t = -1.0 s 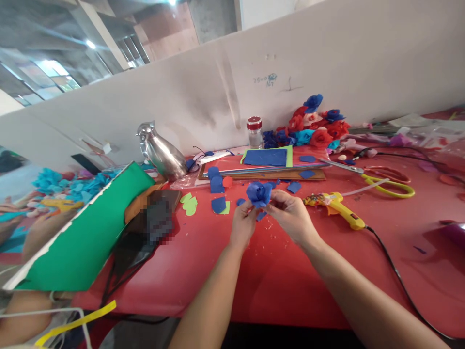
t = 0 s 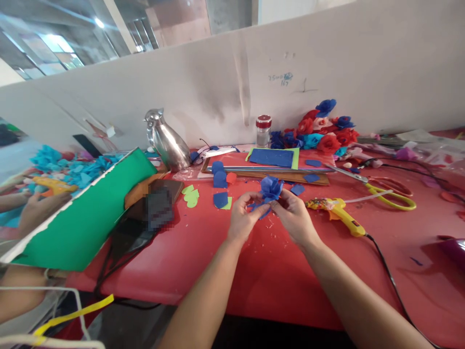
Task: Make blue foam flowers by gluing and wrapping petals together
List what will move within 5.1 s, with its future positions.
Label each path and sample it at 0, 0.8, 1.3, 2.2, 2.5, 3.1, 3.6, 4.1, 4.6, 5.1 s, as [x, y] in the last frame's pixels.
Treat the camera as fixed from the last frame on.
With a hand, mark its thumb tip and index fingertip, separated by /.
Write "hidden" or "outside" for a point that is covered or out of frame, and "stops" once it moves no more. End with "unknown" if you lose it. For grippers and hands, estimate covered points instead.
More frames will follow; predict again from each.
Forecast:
blue foam flower: [271, 188] [268, 189] [264, 190] [266, 192] [264, 192] [263, 194] [266, 197] [265, 195] [264, 192] [265, 190]
left hand: [268, 206]/[263, 200] [264, 200]/[262, 202] [264, 198]/[262, 202] [261, 199]/[259, 199] [261, 199]/[258, 197] [259, 199]/[256, 197] [263, 202]/[259, 201] [264, 202]/[258, 199] [260, 197]/[257, 197] [260, 198]/[257, 200]
right hand: [268, 202]/[266, 199] [265, 200]/[264, 201] [264, 201]/[264, 204] [279, 195]/[280, 196] [278, 195]/[279, 192] [274, 201]/[273, 195] [277, 192]/[275, 200] [280, 190]/[277, 199] [275, 198]/[279, 194] [274, 198]/[272, 199]

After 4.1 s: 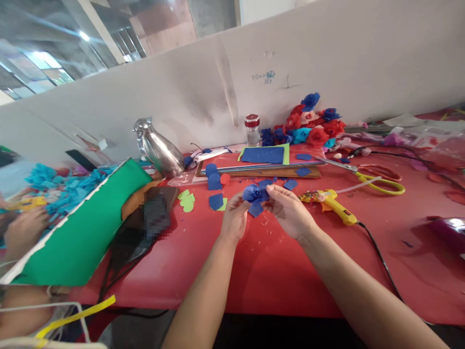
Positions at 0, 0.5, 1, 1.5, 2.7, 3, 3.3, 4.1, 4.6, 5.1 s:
blue foam flower: [255, 194] [255, 191] [256, 189] [254, 189] [247, 185] [254, 189] [261, 190] [259, 191] [254, 194] [251, 196]
left hand: [255, 200]/[250, 198] [252, 196]/[249, 196] [252, 197]/[249, 199] [251, 197]/[249, 200] [243, 196]/[241, 198] [250, 198]/[246, 200] [254, 198]/[255, 201] [236, 189]/[247, 199] [242, 192]/[242, 203] [238, 190]/[237, 203]
right hand: [268, 187]/[267, 197] [265, 196]/[269, 191] [264, 196]/[263, 197] [265, 198]/[258, 200] [263, 205]/[255, 205] [252, 204]/[253, 205] [257, 202]/[258, 201] [261, 198]/[259, 203] [261, 201]/[256, 202] [259, 203]/[255, 205]

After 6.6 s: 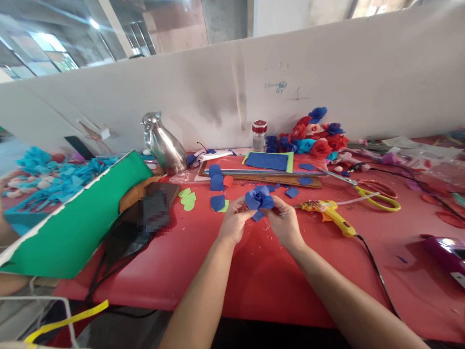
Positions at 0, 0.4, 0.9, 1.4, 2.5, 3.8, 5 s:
blue foam flower: [259, 199] [259, 198] [262, 200] [264, 196] [265, 201] [258, 194] [249, 189]
left hand: [261, 208]/[259, 203] [263, 207]/[260, 204] [261, 206]/[261, 203] [264, 206]/[262, 203] [267, 209]/[265, 209] [259, 202]/[258, 203] [253, 199]/[251, 196]
right hand: [260, 208]/[259, 208] [260, 206]/[258, 206] [273, 192]/[270, 201] [278, 191]/[275, 193] [273, 197]/[269, 203] [259, 206]/[256, 210] unknown

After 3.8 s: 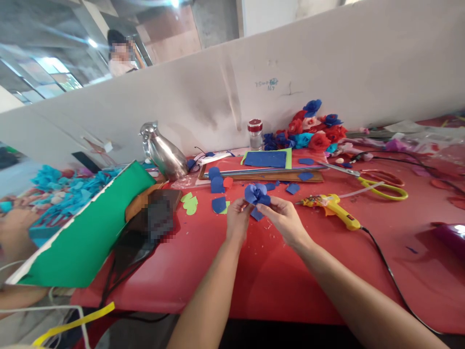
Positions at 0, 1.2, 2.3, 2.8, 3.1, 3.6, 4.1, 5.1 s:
blue foam flower: [256, 194] [248, 189] [242, 186] [241, 186] [253, 190] [258, 194] [259, 195] [251, 185]
left hand: [258, 201]/[257, 202] [252, 199]/[250, 196] [248, 194]/[247, 197] [249, 193]/[246, 197] [254, 198]/[253, 201] [255, 202]/[256, 201] [257, 201]/[258, 202] [255, 197]/[255, 201]

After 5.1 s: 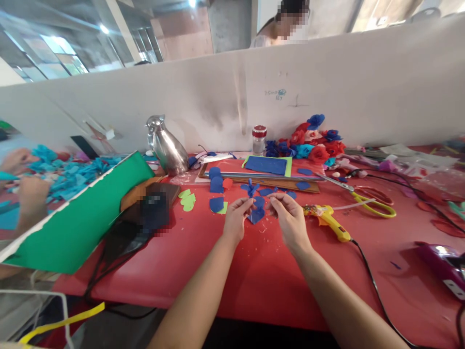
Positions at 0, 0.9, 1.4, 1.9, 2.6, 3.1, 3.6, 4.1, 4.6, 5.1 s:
blue foam flower: [251, 188] [248, 190] [244, 188] [239, 192] [244, 191] stops
blue foam petal: [256, 215] [256, 215] [256, 215] [256, 215] [254, 208] [253, 206] [256, 203] [257, 201] [258, 199] [255, 203]
left hand: [253, 200]/[253, 204] [252, 199]/[248, 201] [248, 196]/[245, 200] [245, 198]/[240, 202] [253, 198]/[252, 201] [254, 200]/[249, 202] [254, 201]/[251, 204] [258, 203]/[253, 205] [257, 202]/[252, 206] [254, 202]/[250, 209]
right hand: [271, 198]/[268, 199] [284, 197]/[279, 196] [320, 219]/[331, 213] unknown

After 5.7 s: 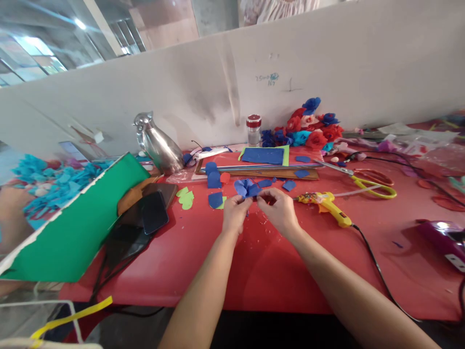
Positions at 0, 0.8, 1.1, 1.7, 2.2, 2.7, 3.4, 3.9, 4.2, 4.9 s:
blue foam flower: [243, 187] [243, 186] [236, 184] [240, 184] [255, 192] [255, 193] [256, 195] stops
yellow hot glue gun: [325, 202] [325, 202] [325, 202] [325, 202] [324, 201] [327, 202] [324, 222] [309, 225] [301, 227] [302, 226]
blue foam petal: [254, 192] [255, 193] [256, 195] [257, 205] [265, 217] [262, 219] stops
blue foam petal: hidden hidden [247, 201] [241, 201] [237, 201] stops
left hand: [255, 196]/[248, 207] [255, 195]/[253, 197] [247, 192]/[246, 195] [251, 190]/[252, 193] [265, 209]/[261, 208] [262, 212]/[258, 211] [263, 218]/[261, 215] [263, 219]/[261, 215] [262, 218]/[262, 215] [262, 222]/[263, 216]
right hand: [260, 199]/[258, 200] [259, 199]/[257, 200] [265, 192]/[265, 193] [259, 198]/[258, 197] [321, 205]/[331, 206] [326, 216]/[331, 216] [316, 236]/[318, 235] [300, 240]/[301, 234] [295, 240]/[295, 237] [296, 237]/[300, 238]

